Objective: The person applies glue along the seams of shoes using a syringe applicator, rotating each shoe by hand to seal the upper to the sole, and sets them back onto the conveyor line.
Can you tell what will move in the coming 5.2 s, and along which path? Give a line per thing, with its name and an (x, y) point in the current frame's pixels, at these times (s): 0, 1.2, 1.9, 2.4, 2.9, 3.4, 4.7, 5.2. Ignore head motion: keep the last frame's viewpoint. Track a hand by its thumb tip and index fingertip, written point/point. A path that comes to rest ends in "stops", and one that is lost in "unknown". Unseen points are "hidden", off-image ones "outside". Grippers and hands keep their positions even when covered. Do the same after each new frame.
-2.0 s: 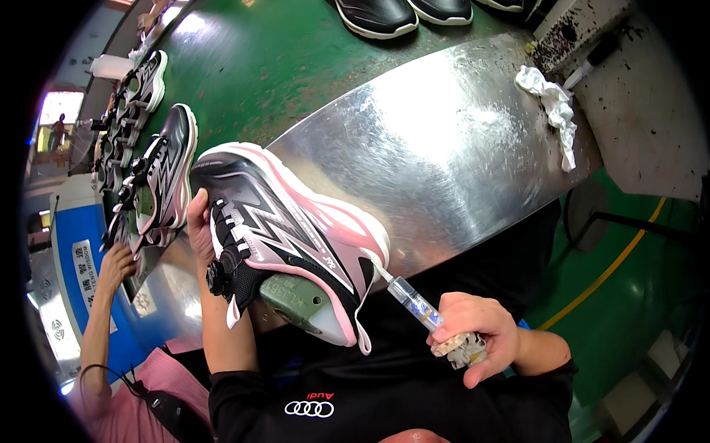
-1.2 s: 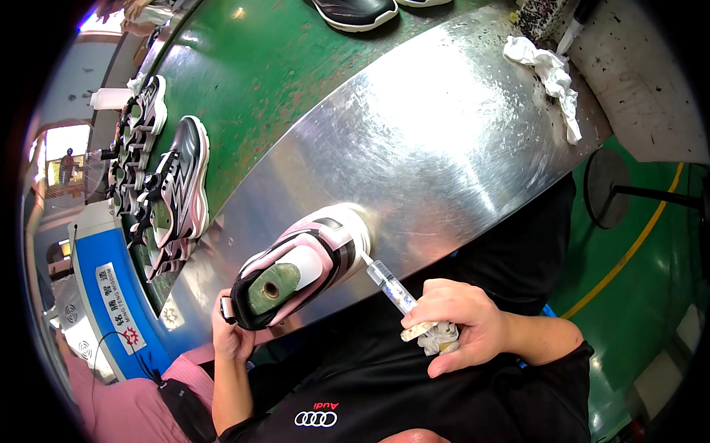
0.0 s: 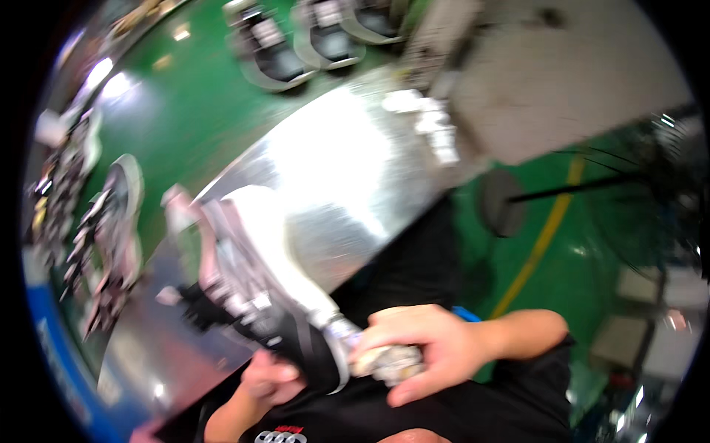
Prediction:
clear glue syringe with wrapped plunger: (361, 343) (449, 302) (458, 304) (446, 309) (427, 310) (424, 309) (378, 192) (372, 196)
black and pink sneaker: (257, 282) (303, 249) (306, 243) (310, 238) (302, 226) (304, 219) (217, 308) (205, 300)
left hand: (288, 374)/(311, 334) (362, 293)/(372, 258) (367, 279)/(375, 250) (368, 266)/(373, 242) (361, 260)/(379, 231) (361, 256)/(383, 227) (161, 327)/(164, 306) (153, 315)/(158, 294)
right hand: (390, 405)/(353, 353) (479, 374)/(454, 326) (468, 377)/(457, 328) (445, 373)/(440, 333) (415, 345)/(416, 330) (411, 336)/(411, 326) (373, 251)/(373, 201) (372, 251)/(369, 204)

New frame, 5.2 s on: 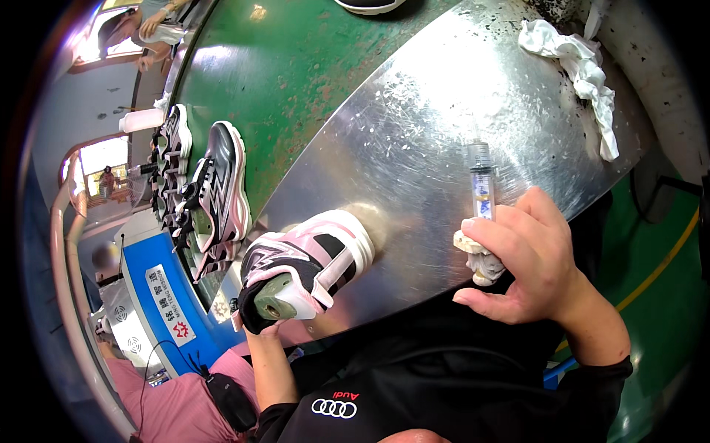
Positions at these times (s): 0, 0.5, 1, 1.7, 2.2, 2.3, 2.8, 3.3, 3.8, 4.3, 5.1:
clear glue syringe with wrapped plunger: (483, 208) (498, 206) (495, 201) (387, 195) (367, 207) (365, 209) (445, 209) (519, 288) (420, 327) (405, 320) (495, 296)
black and pink sneaker: (302, 269) (309, 282) (308, 257) (310, 252) (307, 259) (307, 259) (307, 253) hidden hidden hidden hidden
right hand: (465, 288)/(471, 228) (469, 300)/(484, 226) (470, 289)/(484, 225) (378, 288)/(388, 199) (367, 303)/(366, 218) (367, 305)/(364, 223) (425, 296)/(438, 210) (505, 397)/(518, 300) (491, 420)/(431, 343) (463, 406)/(414, 335) outside/(492, 311)

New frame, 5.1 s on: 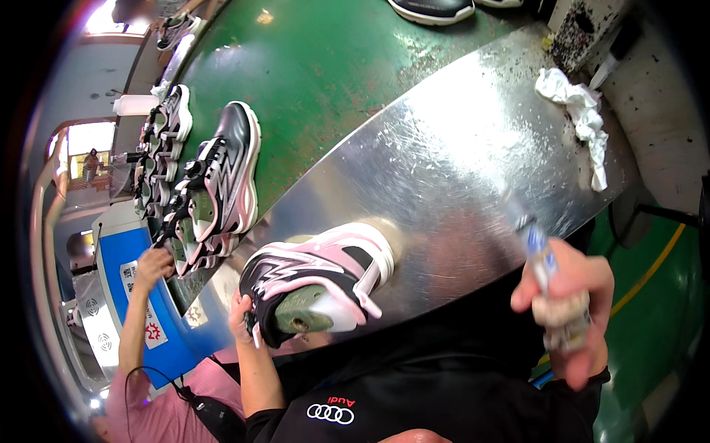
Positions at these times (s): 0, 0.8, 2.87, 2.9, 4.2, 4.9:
clear glue syringe with wrapped plunger: (544, 268) (512, 179) (537, 219) (542, 226) (323, 368) (325, 357)
black and pink sneaker: hidden (325, 85) outside stops
black and pink sneaker: (226, 169) (226, 169) (314, 214) (316, 219) (255, 355) (247, 344)
right hand: (559, 393)/(544, 278) (491, 235)/(502, 185) (520, 265)/(530, 210) (525, 273)/(533, 212) outside/(342, 391) outside/(361, 377)

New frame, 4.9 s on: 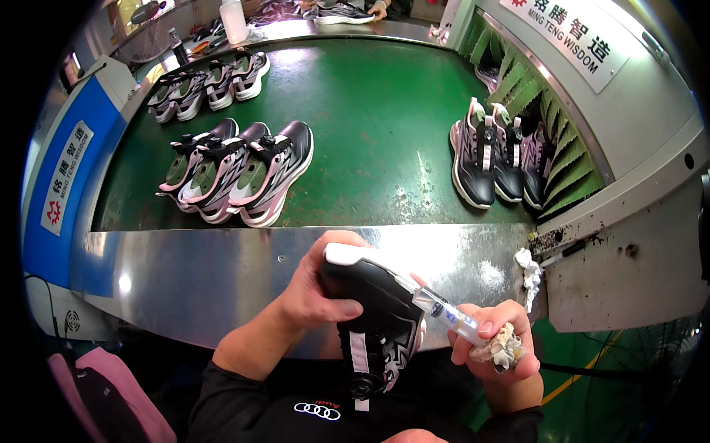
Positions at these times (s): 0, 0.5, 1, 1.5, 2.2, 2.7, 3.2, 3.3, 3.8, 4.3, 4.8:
clear glue syringe with wrapped plunger: (460, 324) (455, 321) (440, 330) (437, 355) (435, 368) (431, 361) (418, 357) (414, 357) (412, 363) (418, 380) (473, 421)
black and pink sneaker: (377, 316) (352, 300) (335, 293) (332, 291) (317, 294) (293, 301) (283, 301) (289, 307) (314, 328) (336, 316) (368, 314)
left hand: (360, 316)/(364, 247) (344, 275)/(372, 233) (317, 238)/(346, 213) (304, 220)/(340, 210) (297, 209)/(327, 205) (263, 221)/(286, 215) (216, 277)/(232, 265) (223, 300)/(232, 281) (264, 370)/(272, 333) (314, 395)/(336, 356) (388, 385)/(416, 365)
right hand: (541, 368)/(481, 333) (510, 370)/(464, 330) (479, 381)/(445, 339) (471, 403)/(440, 366) (464, 416)/(440, 381) (451, 410)/(436, 374) (424, 407)/(419, 370) (420, 406)/(416, 371) (417, 418)/(411, 377) (425, 436)/(420, 394) outside/(470, 438)

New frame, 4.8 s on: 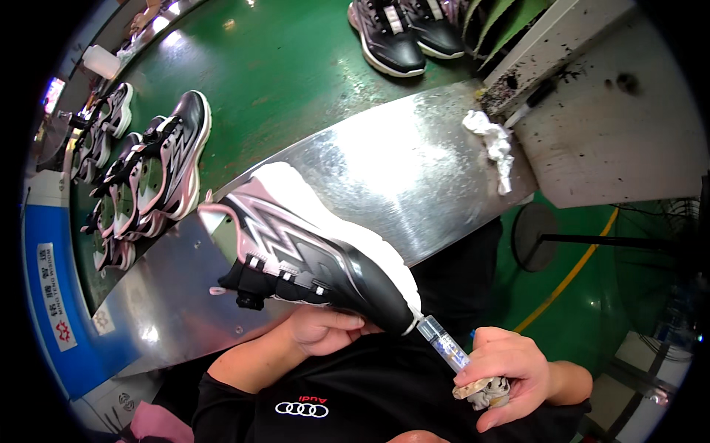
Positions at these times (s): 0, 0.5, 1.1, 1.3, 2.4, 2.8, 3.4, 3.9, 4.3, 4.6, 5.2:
clear glue syringe with wrapped plunger: (455, 356) (459, 345) (436, 339) (434, 335) (455, 242) (439, 230) (461, 196) (460, 208) (464, 238) (447, 249) (340, 316)
black and pink sneaker: (311, 250) (329, 238) (325, 219) (327, 219) (274, 262) (348, 33) stops
black and pink sneaker: (175, 155) (175, 155) (175, 155) (175, 155) (175, 155) (175, 155) (181, 152) (197, 189) (270, 225) (281, 220) (265, 275)
left hand: (352, 325)/(378, 292) (381, 287)/(390, 254) (380, 271)/(403, 243) (380, 271)/(404, 241) (272, 349)/(290, 291) (321, 125)/(330, 123) (178, 202)/(158, 186) (181, 230)/(154, 184) (204, 236)/(196, 200) (230, 163)/(227, 157) (228, 285)/(200, 207)
right hand: (469, 433)/(452, 382) (442, 417)/(447, 375) (413, 376)/(417, 360) (411, 366)/(412, 356) (439, 312)/(448, 256) (442, 261)/(434, 248) (475, 227)/(476, 226) (467, 249)/(463, 236) (454, 297)/(451, 238) (449, 311)/(445, 249) (526, 428)/(363, 331)

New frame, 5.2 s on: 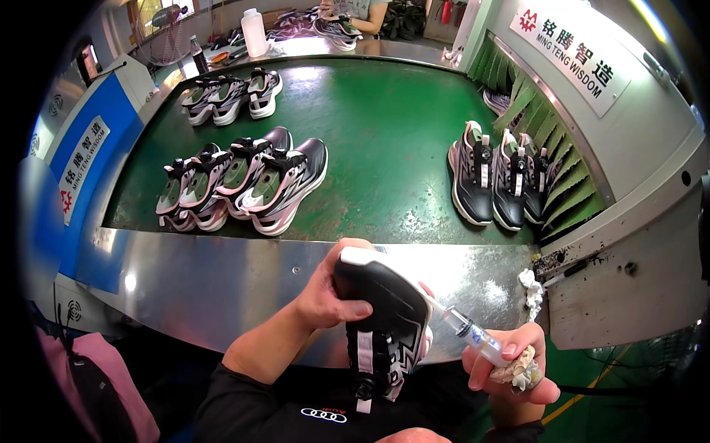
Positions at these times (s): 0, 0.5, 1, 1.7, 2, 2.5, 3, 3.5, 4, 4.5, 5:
clear glue syringe with wrapped plunger: (486, 344) (467, 338) (469, 342) (445, 317) (500, 334) hidden hidden hidden hidden hidden hidden
black and pink sneaker: (385, 321) (386, 329) (380, 327) (373, 300) (365, 305) (346, 292) (342, 286) (376, 296) (372, 296) (343, 285) (376, 297)
left hand: (368, 316)/(373, 254) (376, 340)/(385, 276) (368, 330)/(373, 263) (354, 276)/(396, 265) (333, 258)/(367, 233) (321, 231)/(352, 221) (333, 223)/(359, 218) (346, 230)/(369, 225) (344, 228)/(370, 227) (326, 222)/(352, 223) (345, 234)/(373, 221)
right hand: (554, 403)/(502, 349) (557, 383)/(487, 345) (544, 393)/(485, 349) (482, 348)/(443, 344) (521, 321)/(478, 321) (453, 332)/(477, 292) (427, 327)/(442, 304) (440, 326)/(452, 309) (442, 328)/(452, 311) (429, 319)/(440, 302) (451, 328)/(461, 312)

